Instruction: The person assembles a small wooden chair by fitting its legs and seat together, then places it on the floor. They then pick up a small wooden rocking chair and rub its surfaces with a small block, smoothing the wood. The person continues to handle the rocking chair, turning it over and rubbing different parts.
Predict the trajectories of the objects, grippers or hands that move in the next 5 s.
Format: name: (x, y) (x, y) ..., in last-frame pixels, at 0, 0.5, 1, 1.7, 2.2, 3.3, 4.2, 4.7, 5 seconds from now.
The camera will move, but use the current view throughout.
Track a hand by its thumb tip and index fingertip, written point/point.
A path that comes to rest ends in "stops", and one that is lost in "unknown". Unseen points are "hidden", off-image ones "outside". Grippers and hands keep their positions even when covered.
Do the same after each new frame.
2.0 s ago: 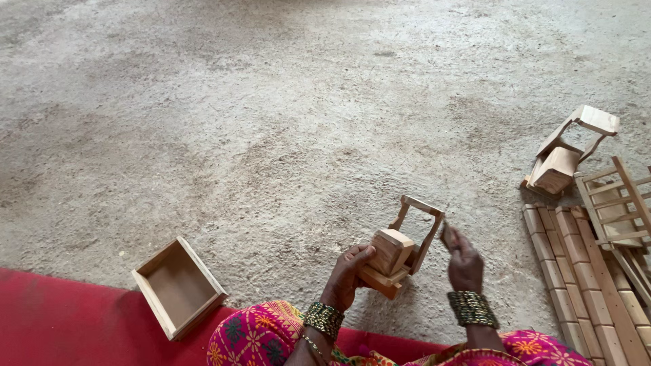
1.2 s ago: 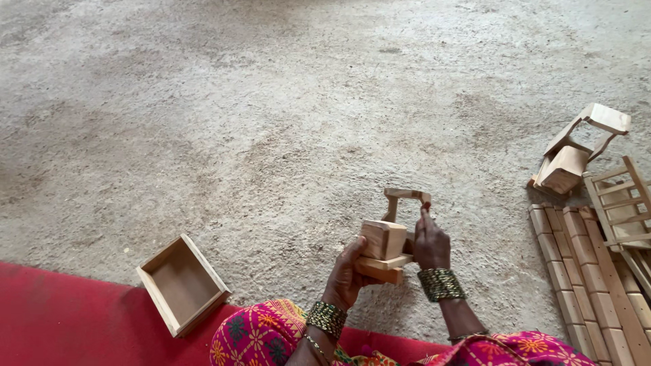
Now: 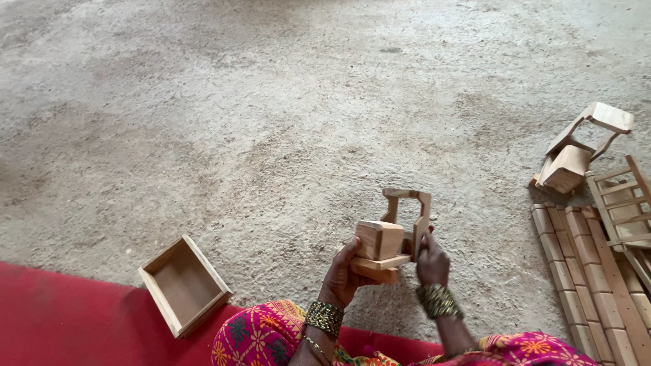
wooden toy truck body with cab frame: (391, 237) (386, 235) (395, 242) (406, 252) stops
small folded piece of sandpaper: (429, 231) (419, 226) (419, 214) (469, 232) (438, 210) (420, 203) (394, 237) (390, 236) (402, 236)
left hand: (353, 240)/(372, 242) (348, 237)/(369, 240) (361, 243)/(378, 242) (375, 252)/(385, 250) (376, 259)/(379, 254) (374, 253)/(379, 251) stops
right hand: (428, 233)/(424, 223) (411, 237)/(413, 220) (420, 226)/(419, 216) (481, 233)/(478, 226) (447, 215)/(439, 211) (431, 221)/(417, 209) (412, 253)/(399, 242) (407, 257)/(397, 240) (417, 245)/(401, 235)

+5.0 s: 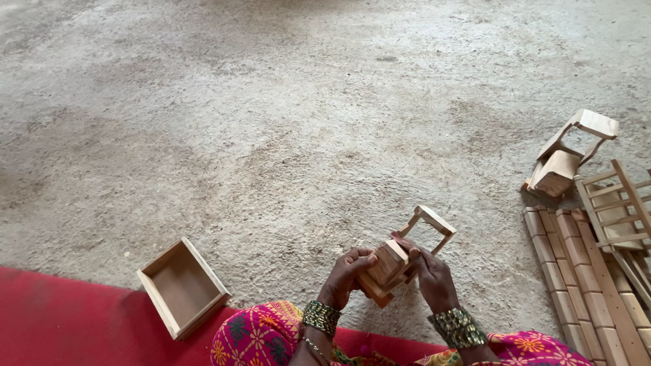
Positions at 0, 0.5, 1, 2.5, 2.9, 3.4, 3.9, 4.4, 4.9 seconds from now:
wooden toy truck body with cab frame: (400, 256) (406, 251) (407, 252) (400, 254) (398, 242) (394, 241) (396, 243) (399, 249) (398, 255)
small folded piece of sandpaper: (399, 239) (379, 246) (373, 255) (400, 237) (406, 254) (388, 265) (412, 263) (427, 255) (384, 236)
left hand: (373, 255)/(376, 254) (363, 246)/(377, 252) (358, 244)/(377, 250) (367, 250)/(362, 243) (355, 244)/(363, 246) (349, 243)/(360, 244) (352, 244)/(361, 246) (362, 248)/(365, 251) (364, 249)/(365, 249)
right hand: (413, 248)/(397, 238) (379, 278)/(371, 261) (380, 284)/(373, 270) (412, 247)/(402, 237) (403, 265)/(400, 247) (386, 276)/(380, 262) (424, 256)/(413, 251) (445, 254)/(435, 253) (401, 257)/(392, 243)

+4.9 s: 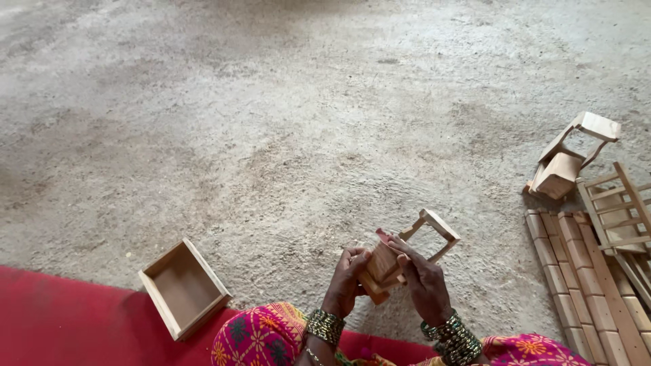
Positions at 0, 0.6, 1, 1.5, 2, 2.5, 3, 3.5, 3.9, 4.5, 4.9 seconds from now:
wooden toy truck body with cab frame: (399, 257) (410, 285) (411, 283) (412, 283) (408, 262) (397, 245) (393, 241) (391, 240) (401, 256) stops
small folded piece of sandpaper: (386, 238) (383, 270) (385, 273) (389, 269) (418, 254) (415, 257) (370, 268) (428, 249) (386, 244) (396, 237) (402, 239)
left hand: (365, 251)/(366, 251) (392, 285)/(369, 243) (390, 282)/(375, 241) (390, 283)/(379, 247) (373, 259)/(369, 248) (353, 247)/(356, 248) (349, 245)/(360, 244) (343, 244)/(354, 244) (364, 251)/(366, 249) (367, 253)/(368, 248) (370, 257)/(370, 248)
right hand: (402, 259)/(393, 245) (392, 267)/(392, 268) (406, 274)/(405, 271) (405, 269)/(399, 269) (426, 253)/(419, 250) (420, 258)/(416, 250) (374, 284)/(367, 271) (443, 245)/(437, 241) (400, 267)/(393, 249) (407, 254)/(399, 242) (409, 252)/(403, 239)

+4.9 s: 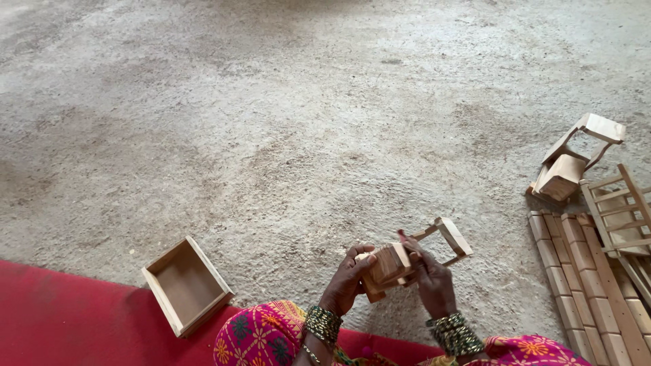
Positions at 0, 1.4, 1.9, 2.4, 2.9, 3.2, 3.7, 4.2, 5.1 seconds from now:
wooden toy truck body with cab frame: (404, 260) (398, 246) (394, 242) (393, 247) (394, 259) stops
small folded piece of sandpaper: (404, 239) (411, 252) (382, 272) (429, 258) (438, 232) (444, 228) (435, 234) (442, 231) (457, 248)
left hand: (372, 256)/(372, 248) (352, 244)/(360, 244) (343, 244)/(355, 242) (337, 243)/(347, 244) (342, 251)/(346, 238) (342, 252)/(346, 239) (343, 253)/(352, 240) (347, 256)/(356, 243) (341, 253)/(352, 239)
right hand: (411, 252)/(405, 239) (417, 262)/(414, 246) (387, 280)/(380, 273) (437, 264)/(429, 254) (444, 249)/(441, 236) (438, 247)/(444, 229) (432, 255)/(437, 224) (444, 248)/(444, 222) (455, 234)/(450, 229)

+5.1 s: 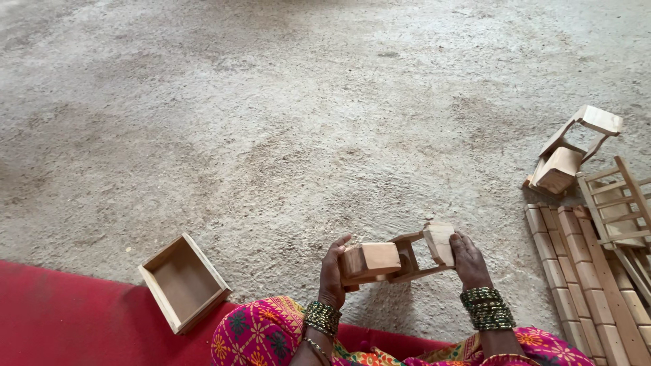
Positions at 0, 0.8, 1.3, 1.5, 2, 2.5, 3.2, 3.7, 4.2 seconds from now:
wooden toy truck body with cab frame: (395, 256) (385, 238) (391, 238) (380, 234) (387, 241) (379, 237) (391, 257) (404, 268) (402, 290)
small folded piece of sandpaper: (455, 242) (416, 245) (418, 243) (417, 252) (458, 237) (413, 253) (440, 234) (465, 236) (415, 263)
left hand: (339, 248)/(350, 234) (328, 248)/(347, 244) (339, 245)/(358, 243) (326, 245)/(349, 240) (333, 246)/(353, 243) (326, 249)/(345, 243) (337, 248)/(348, 253) (352, 246)/(352, 242) (370, 262)/(368, 248)
right hand: (453, 228)/(447, 223) (412, 247)/(416, 222) (423, 251)/(430, 226) (421, 262)/(419, 244) (462, 237)/(478, 217) (424, 257)/(410, 238) (449, 246)/(446, 235) (474, 246)/(471, 233) (426, 268)/(418, 265)

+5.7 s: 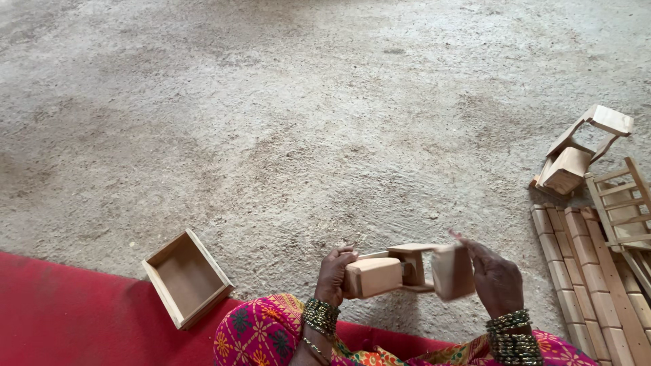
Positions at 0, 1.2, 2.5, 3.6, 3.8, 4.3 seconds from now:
wooden toy truck body with cab frame: (405, 272) (394, 256) (405, 253) (395, 233) (396, 232) (405, 237)
small folded piece of sandpaper: (458, 238) (444, 229) (373, 252) (395, 251) (370, 259) (431, 245)
left hand: (357, 252)/(353, 246) (330, 240)/(355, 251) (344, 242)/(366, 257) (349, 239)/(369, 239) (350, 241)/(370, 242) (361, 244)/(368, 244)
right hand: (473, 253)/(466, 241) (450, 245)/(447, 227) (386, 270)/(374, 255) (396, 261)/(390, 245) (383, 272)/(372, 260) (445, 255)/(441, 239)

